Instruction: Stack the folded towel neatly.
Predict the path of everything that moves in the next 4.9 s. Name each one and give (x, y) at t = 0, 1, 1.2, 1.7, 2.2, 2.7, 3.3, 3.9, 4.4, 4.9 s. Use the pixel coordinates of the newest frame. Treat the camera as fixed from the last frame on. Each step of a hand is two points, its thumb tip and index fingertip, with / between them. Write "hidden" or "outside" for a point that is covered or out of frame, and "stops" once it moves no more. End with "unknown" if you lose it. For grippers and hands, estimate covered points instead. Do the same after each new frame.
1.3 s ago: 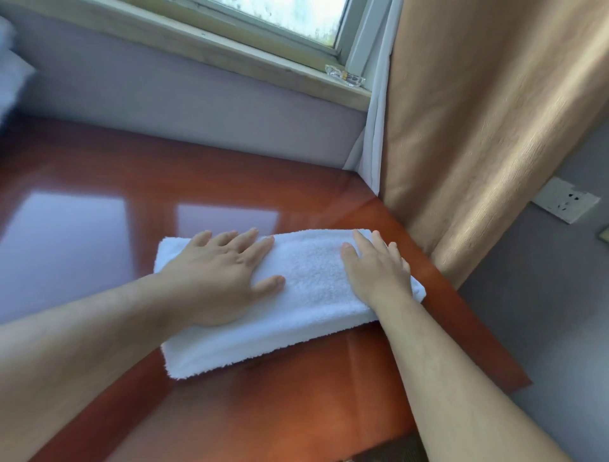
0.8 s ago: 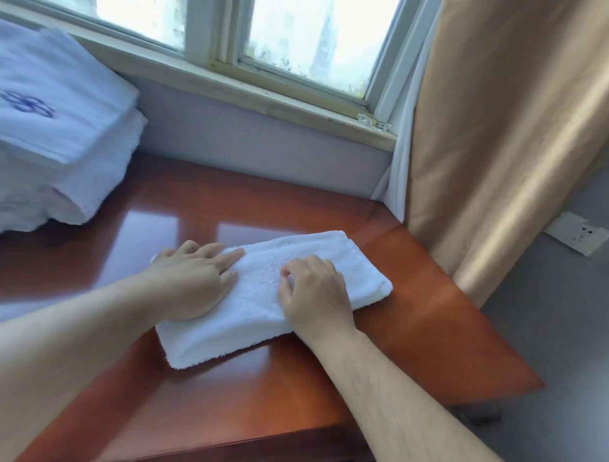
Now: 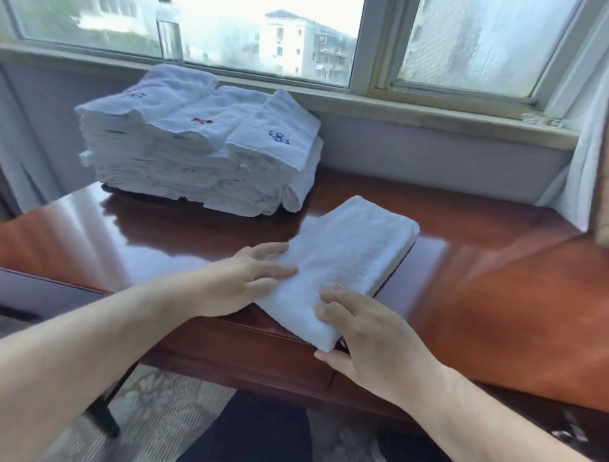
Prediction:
white towel with red flower logo: (339, 264) (339, 199) (334, 175) (289, 251) (262, 214) (237, 147) (209, 66) (217, 105) (226, 120) (228, 134)
left hand: (281, 284)/(303, 274) (278, 58)/(298, 105) outside/(280, 35) (271, 185)/(279, 186) (240, 151)/(247, 152) (209, 169)/(221, 159) (177, 60)/(178, 42) (188, 94)/(180, 88) (210, 96)/(207, 91) (211, 107)/(208, 98)
right hand: (322, 366)/(324, 328) (408, 142)/(384, 141) (373, 128)/(363, 124) (330, 149)/(316, 160) (293, 172)/(295, 152) (252, 90)/(249, 63) (241, 31)/(238, 18) (244, 92)/(253, 84) (239, 74)/(238, 80) (227, 96)/(231, 98)

